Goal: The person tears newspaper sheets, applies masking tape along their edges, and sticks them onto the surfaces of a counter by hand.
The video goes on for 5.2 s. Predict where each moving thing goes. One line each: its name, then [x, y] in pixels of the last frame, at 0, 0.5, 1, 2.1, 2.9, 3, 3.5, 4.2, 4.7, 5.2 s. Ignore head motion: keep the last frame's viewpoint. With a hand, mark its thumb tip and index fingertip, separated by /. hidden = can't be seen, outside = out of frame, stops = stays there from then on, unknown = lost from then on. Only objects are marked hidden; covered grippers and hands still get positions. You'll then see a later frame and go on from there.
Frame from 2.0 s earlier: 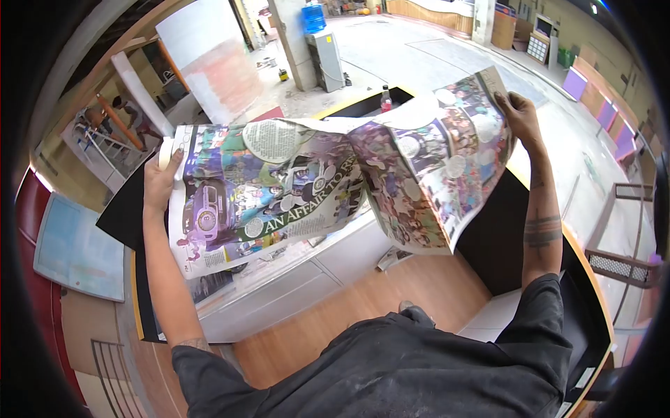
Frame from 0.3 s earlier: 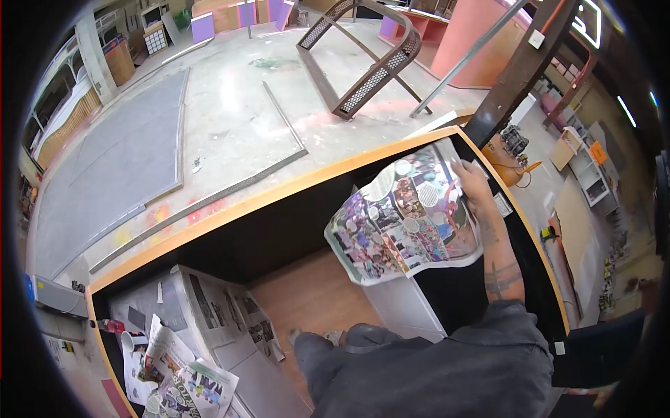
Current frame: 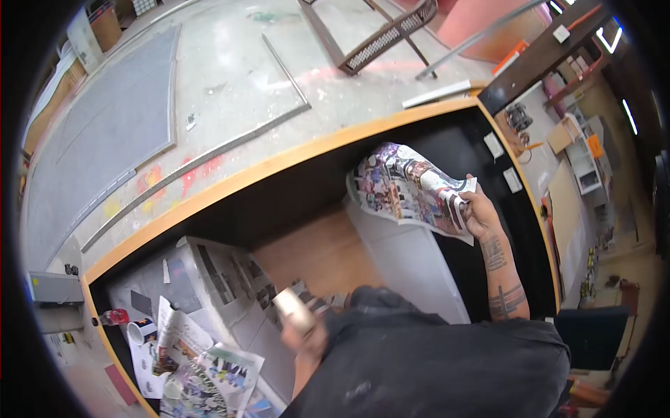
newspaper sheet with "Economics of credibility" headline: [410, 190] [392, 250] [397, 253] [386, 229] [367, 226] [366, 224] [375, 221] [365, 218] [367, 201] [367, 200]
roll of masking tape: [294, 309] [361, 271] [345, 229] [342, 203] [340, 210] [341, 207] [343, 201] [345, 206] [358, 202] [359, 197]
left hand: [318, 315]/[301, 304] [393, 308]/[384, 258] [358, 246]/[360, 239] [354, 218]/[354, 206] [349, 222]/[346, 214] [351, 218]/[348, 210] [350, 210]/[346, 203] [360, 218]/[352, 203] [375, 221]/[364, 197] [378, 217]/[365, 192]
right hand: [460, 195]/[464, 177] [416, 247]/[423, 243] [441, 269]/[446, 262] [387, 217]/[389, 218] [397, 206]/[400, 200] [395, 207]/[397, 201] [385, 207]/[383, 198] [367, 193]/[367, 192] [367, 179]/[368, 178] [369, 174]/[369, 169]

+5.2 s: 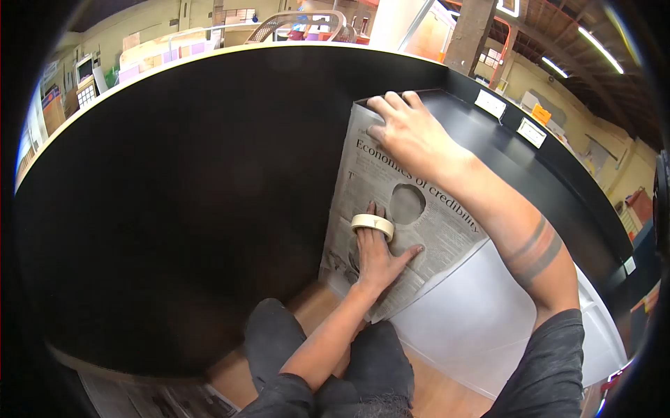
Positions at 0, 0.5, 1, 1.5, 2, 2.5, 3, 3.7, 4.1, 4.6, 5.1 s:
newspaper sheet with "Economics of credibility" headline: [396, 214] [397, 204] [398, 211] [394, 212] [392, 216] [392, 214] [393, 216] [398, 218] [396, 217] [392, 219] [412, 214]
roll of masking tape: [373, 226] [372, 226] [371, 225] [372, 227] [352, 249] [342, 269] [332, 271] [337, 272] [337, 272] [334, 272] [327, 245]
left hand: [418, 250]/[380, 209] [418, 248]/[382, 210] [412, 247]/[378, 207] [413, 249]/[382, 207] [398, 258]/[351, 237] [358, 247]/[344, 259] [340, 242]/[339, 257] [335, 238]/[338, 251] [335, 240]/[338, 257] [333, 239]/[339, 256] [323, 240]/[338, 238]
right hand: [390, 143]/[385, 136] [358, 254]/[340, 222] [379, 177]/[369, 148] [377, 179]/[368, 144] [372, 183]/[368, 144] [371, 182]/[363, 145] [374, 182]/[363, 144] [374, 178]/[362, 144] [375, 179]/[363, 145] [373, 183]/[360, 150] [343, 189]/[340, 173]

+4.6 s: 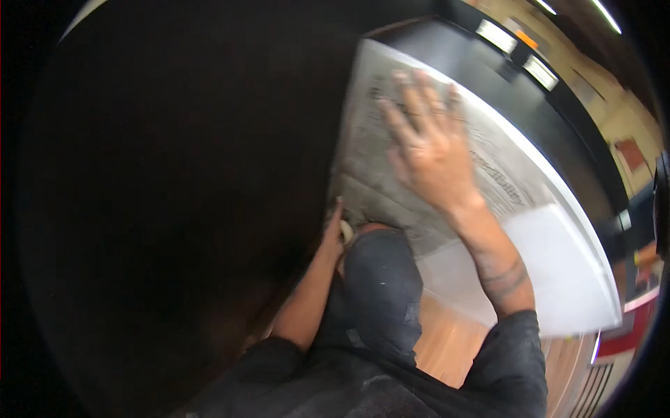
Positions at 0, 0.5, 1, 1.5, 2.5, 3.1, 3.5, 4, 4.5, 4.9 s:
newspaper sheet with "Economics of credibility" headline: [408, 172] [424, 171] [426, 160] [418, 154] [421, 165] stops
roll of masking tape: [344, 232] [342, 217] [349, 186] [352, 184] [358, 178] [352, 178] [342, 204] [342, 172] [341, 162] [340, 155]
left hand: [338, 199]/[344, 211] [337, 214]/[352, 206] [351, 191]/[349, 173] [349, 183]/[336, 166] [376, 203]/[370, 165] [375, 202]/[363, 191] [345, 201]/[347, 213] [347, 166]/[349, 178] [347, 150]/[347, 160] [345, 143]/[347, 160]
right hand: [401, 146]/[383, 105] [365, 160]/[359, 140] [370, 143]/[371, 127] [363, 160]/[360, 146] [377, 168]/[372, 158] [394, 119]/[385, 107] [393, 109]/[382, 96] [373, 64]/[374, 53] [367, 52]/[369, 42] [361, 48]/[363, 36]

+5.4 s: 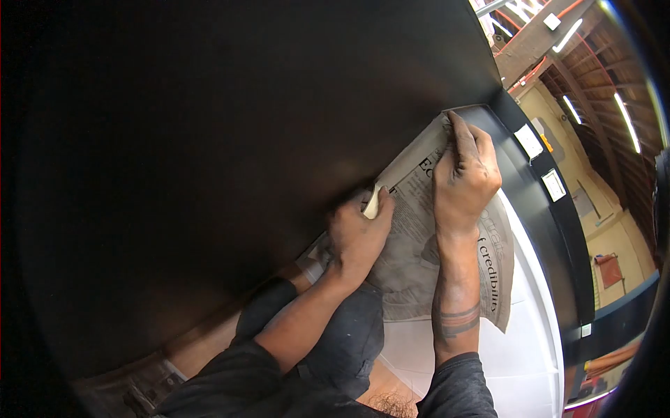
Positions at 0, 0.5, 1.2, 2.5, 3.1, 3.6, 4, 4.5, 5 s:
roll of masking tape: [371, 203] [372, 202] [373, 201] [377, 198] [379, 196] [372, 206] [373, 201] [360, 224] [334, 255]
left hand: [385, 192]/[377, 208] [383, 192]/[374, 208] [385, 191]/[375, 206] [386, 189]/[375, 206] [389, 187]/[375, 203] [382, 195]/[371, 210] [382, 193]/[371, 206] [364, 235]/[358, 231] [338, 235]/[330, 246]
right hand: [458, 149]/[453, 115] [444, 131]/[450, 119] [443, 127]/[449, 113] [444, 130]/[449, 116] [436, 146]/[439, 126] [437, 160]/[429, 133] [437, 158]/[428, 134] [436, 152]/[425, 133] [431, 150]/[421, 131]

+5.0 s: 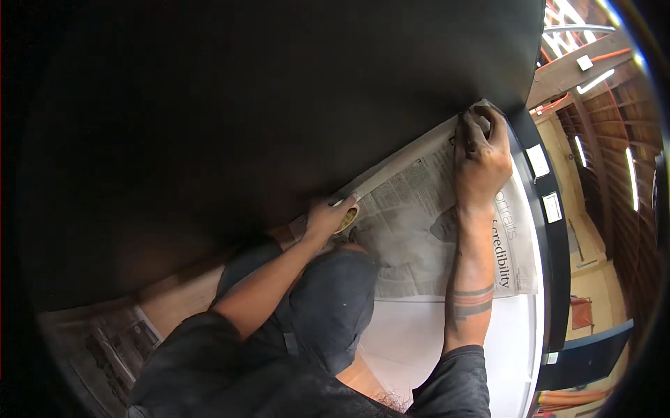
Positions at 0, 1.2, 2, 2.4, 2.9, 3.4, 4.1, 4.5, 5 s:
roll of masking tape: [344, 216] [345, 203] [343, 196] [347, 196] stops
left hand: [354, 196]/[341, 208] [353, 190]/[324, 193] [355, 188]/[337, 197] [356, 188]/[334, 195] [354, 182]/[338, 194] stops
right hand: [471, 129]/[466, 110] [445, 153]/[440, 133] [468, 141]/[460, 122] [463, 138]/[459, 120] [462, 136]/[461, 120] [464, 137]/[462, 120] [419, 173]/[410, 159] [479, 134]/[471, 117] [455, 156]/[451, 135]

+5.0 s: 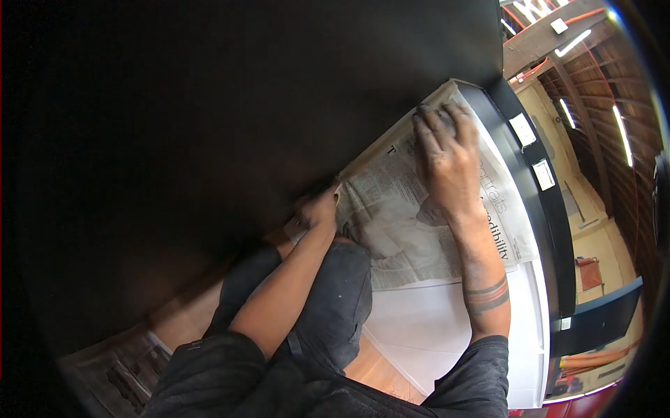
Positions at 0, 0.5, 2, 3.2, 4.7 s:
roll of masking tape: [334, 195] [333, 195] [318, 203] [320, 195] [320, 194]
left hand: [334, 177]/[320, 191] [332, 177]/[319, 188] [333, 192]/[323, 196] [335, 185]/[320, 196] [335, 184]/[320, 195]
right hand: [428, 141]/[421, 120] [441, 118]/[439, 102] [423, 138]/[424, 119] [450, 97]/[457, 86] [484, 81]/[488, 77]

